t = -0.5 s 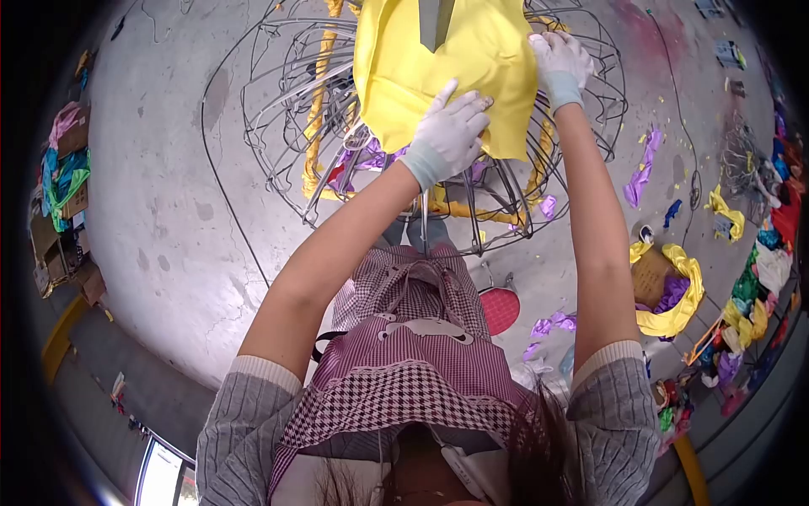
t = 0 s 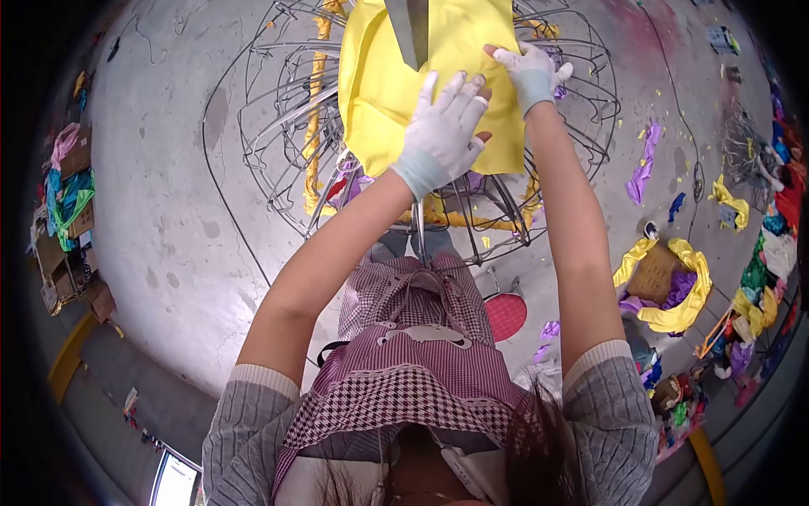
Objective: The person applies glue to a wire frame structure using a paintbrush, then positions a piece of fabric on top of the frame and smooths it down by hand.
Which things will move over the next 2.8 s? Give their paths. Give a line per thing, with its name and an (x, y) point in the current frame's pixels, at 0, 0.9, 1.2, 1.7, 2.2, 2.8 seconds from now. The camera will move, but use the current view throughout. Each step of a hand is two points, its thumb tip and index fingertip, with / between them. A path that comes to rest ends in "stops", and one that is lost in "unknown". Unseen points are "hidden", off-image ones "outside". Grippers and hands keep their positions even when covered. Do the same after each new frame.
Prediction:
yellow fabric piece: (430, 82) (429, 78) (424, 72) (418, 66) (424, 61) (421, 66)
left hand: (486, 143)/(492, 101) (495, 123)/(491, 89) (401, 119)/(395, 91) (341, 72)/(330, 49) outside outside
right hand: (482, 48)/(502, 57) (480, 19)/(498, 19) (475, 14)/(492, 15) (476, 13)/(496, 8) outside outside

